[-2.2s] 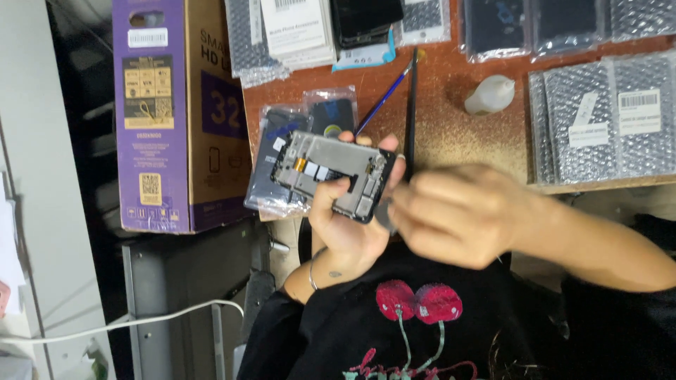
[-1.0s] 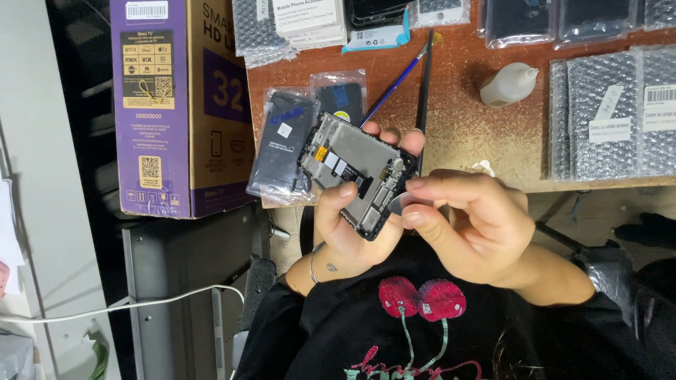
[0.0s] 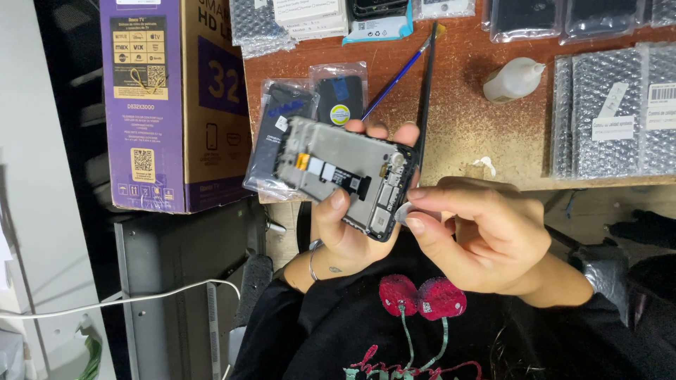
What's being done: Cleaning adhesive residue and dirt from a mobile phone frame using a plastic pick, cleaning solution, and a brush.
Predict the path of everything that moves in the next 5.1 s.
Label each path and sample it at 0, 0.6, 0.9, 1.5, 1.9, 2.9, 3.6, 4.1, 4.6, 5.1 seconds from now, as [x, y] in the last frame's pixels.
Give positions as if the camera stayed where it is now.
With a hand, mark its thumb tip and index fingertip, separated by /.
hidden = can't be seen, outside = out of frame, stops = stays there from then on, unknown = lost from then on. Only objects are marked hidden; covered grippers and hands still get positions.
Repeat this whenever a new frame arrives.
black phone frame with screen: [344, 176] [307, 206] [311, 206] [300, 225] [313, 201] [314, 204] [315, 188] [321, 162] [334, 163] [339, 163]
small gray pick: [407, 214] [408, 222] [397, 232] [396, 233] [395, 233] [396, 238] [384, 241] [456, 134] [449, 133] [449, 133]
translucent squeeze bottle: [513, 80] [513, 80] [513, 80] [513, 80] [513, 80] [513, 80] [513, 80] [513, 80] [484, 127] [477, 173]
left hand: [342, 191]/[357, 129] [343, 233]/[306, 164] [332, 230]/[309, 161] [340, 247]/[286, 191] [319, 226]/[310, 156] [326, 232]/[311, 158] [316, 211]/[316, 144] [284, 164]/[329, 121] [297, 167]/[344, 120] [306, 169]/[351, 119]
right hand: [413, 217]/[420, 195] [416, 222]/[419, 200] [407, 238]/[416, 211] [402, 227]/[409, 207] [404, 236]/[407, 212] [407, 243]/[413, 218] [393, 244]/[393, 227] [466, 123]/[509, 123] [457, 127]/[497, 90] [477, 149]/[459, 153]

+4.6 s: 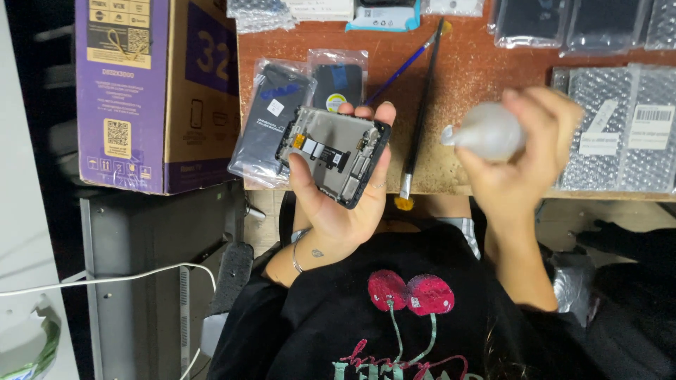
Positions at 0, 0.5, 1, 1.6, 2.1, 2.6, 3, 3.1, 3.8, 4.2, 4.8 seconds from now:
black phone frame with screen: [333, 155] [339, 156] [338, 157] [338, 156] [340, 157] [342, 155] [339, 151] [340, 151] [331, 155] [329, 171] [327, 154]
translucent squeeze bottle: [490, 132] [492, 181] [488, 175] [493, 176] [493, 175] [490, 179] [494, 112] [503, 104] stops
black brush with yellow bristles: [421, 114] [421, 114] [421, 114] [421, 114] [421, 114] [421, 114] [421, 114] [421, 114] [421, 114] [421, 114] [448, 170]
left hand: [294, 156]/[346, 111] [303, 159]/[354, 111] [302, 161]/[351, 113] [303, 160]/[353, 112] [305, 161]/[354, 112] [304, 156]/[356, 110] [301, 150]/[352, 111] [297, 150]/[354, 110] [386, 195]/[364, 115] [334, 179]/[324, 143] [310, 142]/[334, 123]
right hand: [461, 129]/[507, 95] [491, 156]/[472, 158] [493, 154]/[475, 145] [498, 189]/[478, 151] [452, 201]/[477, 144] [482, 180]/[470, 156] [450, 134]/[502, 84] [463, 116]/[517, 85] [402, 194]/[419, 158] [407, 196]/[416, 190] [441, 169]/[439, 167]

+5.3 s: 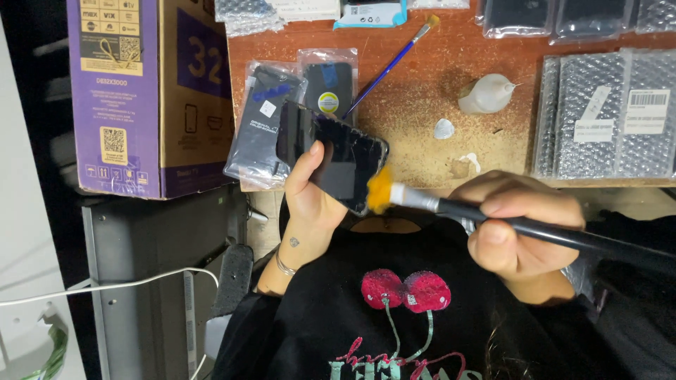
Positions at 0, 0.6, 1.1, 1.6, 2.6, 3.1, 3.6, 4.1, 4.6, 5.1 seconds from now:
black phone frame with screen: [333, 156] [336, 158] [339, 164] [339, 159] [342, 159] [337, 166] [339, 163] [339, 167] [336, 172] [333, 167]
black brush with yellow bristles: [528, 227] [536, 205] [498, 234] [493, 281] [493, 262] [523, 260] [549, 274] [548, 280] [544, 254] [522, 266]
left hand: [320, 146]/[338, 131] [323, 146]/[335, 122] [321, 145]/[338, 123] [321, 140]/[337, 123] [318, 142]/[334, 121] [318, 145]/[335, 132] [356, 188]/[323, 140] [321, 152]/[334, 135] [314, 150]/[330, 127] [312, 149]/[323, 134]
right hand: [488, 223]/[492, 205] [511, 202]/[517, 183] [463, 224]/[466, 207] [436, 267]/[418, 249] [448, 246]/[424, 233] [458, 229]/[432, 214] [458, 234]/[432, 220] [463, 242]/[431, 224] [508, 231]/[485, 202] [457, 228]/[441, 202]

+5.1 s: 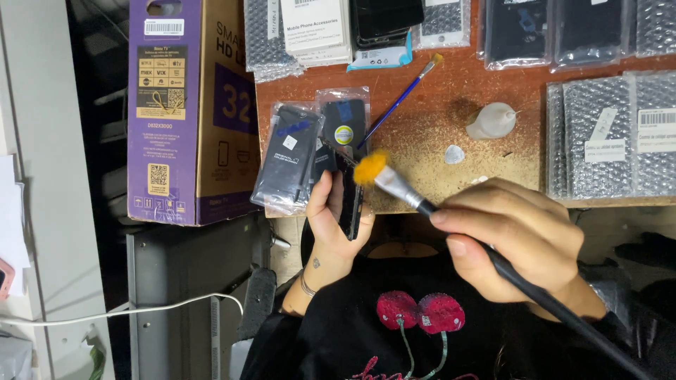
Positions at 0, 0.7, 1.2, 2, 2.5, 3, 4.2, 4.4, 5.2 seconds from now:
black phone frame with screen: [349, 191] [355, 212] [363, 217] [393, 219] [383, 219] [379, 224] [391, 236] stops
small gray pick: [453, 155] [453, 155] [453, 155] [453, 155] [453, 155] [453, 155] [429, 249] [416, 245] [416, 252]
black brush with yellow bristles: [505, 269] [407, 220] [416, 204] [450, 200] [517, 194] [455, 133] [451, 120] stops
left hand: [329, 175]/[339, 161] [331, 184]/[351, 177] [329, 193]/[355, 165] [406, 240]/[367, 160] [405, 225]/[367, 167] [398, 229]/[362, 173] [405, 254]/[391, 190] [403, 256]/[390, 187] [403, 265]/[395, 190]
right hand: [450, 238]/[438, 217] [349, 259]/[397, 214] [365, 261]/[414, 209] [401, 270]/[443, 207] [452, 188]/[447, 201] [461, 158]/[487, 135] [433, 219]/[450, 210] [423, 231]/[444, 226] [422, 239]/[441, 248]

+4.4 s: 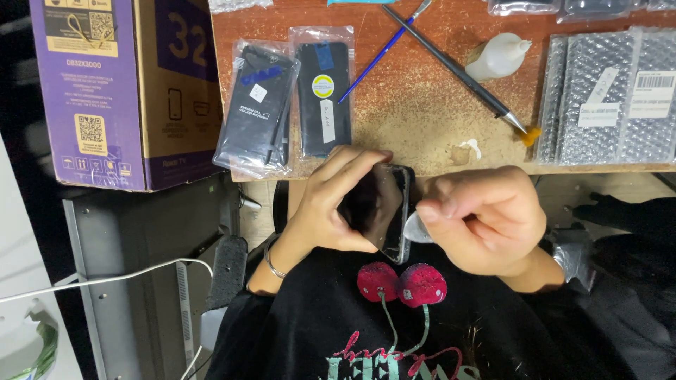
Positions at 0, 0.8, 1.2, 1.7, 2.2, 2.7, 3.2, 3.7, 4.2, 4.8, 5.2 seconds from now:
black phone frame with screen: [382, 209] [385, 210] [384, 202] [380, 205] [382, 213] [386, 215] [384, 216] [386, 219] [385, 221] [397, 207] [392, 205]
small gray pick: [416, 228] [415, 235] [397, 264] [409, 207] [405, 235] [404, 239] [407, 241] [424, 218] [413, 240] [426, 213] [420, 213]
left hand: [395, 235]/[384, 157] [396, 245]/[388, 159] [389, 248]/[397, 153] [395, 263]/[401, 153] [389, 279]/[405, 163] [385, 278]/[411, 168] [395, 277]/[405, 166] [397, 279]/[407, 166] [396, 281]/[407, 172] [403, 268]/[417, 157] [402, 266]/[412, 158]
right hand: [423, 210]/[451, 206] [421, 219]/[445, 231] [402, 265]/[401, 261] [423, 209]/[435, 187] [415, 230]/[419, 216] [412, 234]/[412, 228] [417, 234]/[414, 227] [427, 234]/[430, 187] [412, 237]/[416, 217] [431, 206]/[436, 187] [426, 210]/[428, 191]

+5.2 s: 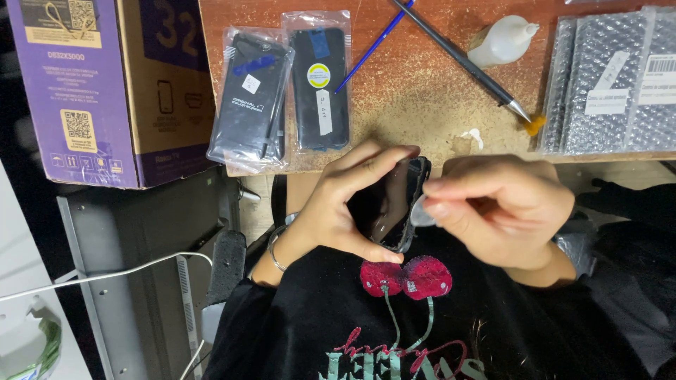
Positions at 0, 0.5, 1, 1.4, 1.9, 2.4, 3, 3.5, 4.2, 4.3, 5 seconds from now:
black phone frame with screen: [391, 202] [387, 200] [378, 199] [374, 191] [374, 192] [363, 203] [365, 187] [380, 175] [363, 184] [366, 189] [357, 205]
small gray pick: [420, 213] [414, 224] [393, 208] [429, 114] [415, 106] [415, 106] [415, 106] [415, 106] [415, 106] [415, 106] hidden
left hand: [402, 265]/[412, 152] [391, 266]/[407, 153] [366, 251]/[417, 163] [347, 243]/[413, 159] [336, 214]/[424, 166] [344, 217]/[383, 210] [336, 215]/[401, 156] [370, 229]/[396, 139] [344, 247]/[392, 140] [353, 255]/[387, 142] [373, 271]/[371, 147]
right hand: [426, 208]/[428, 188] [423, 216]/[425, 198] [403, 204]/[410, 184] [427, 118]/[440, 106] [433, 120]/[421, 101] [380, 176]/[379, 166] [371, 203]/[382, 181] [391, 200]/[380, 181] [424, 166]/[432, 163] [412, 131]/[418, 120] [410, 110]/[422, 86]

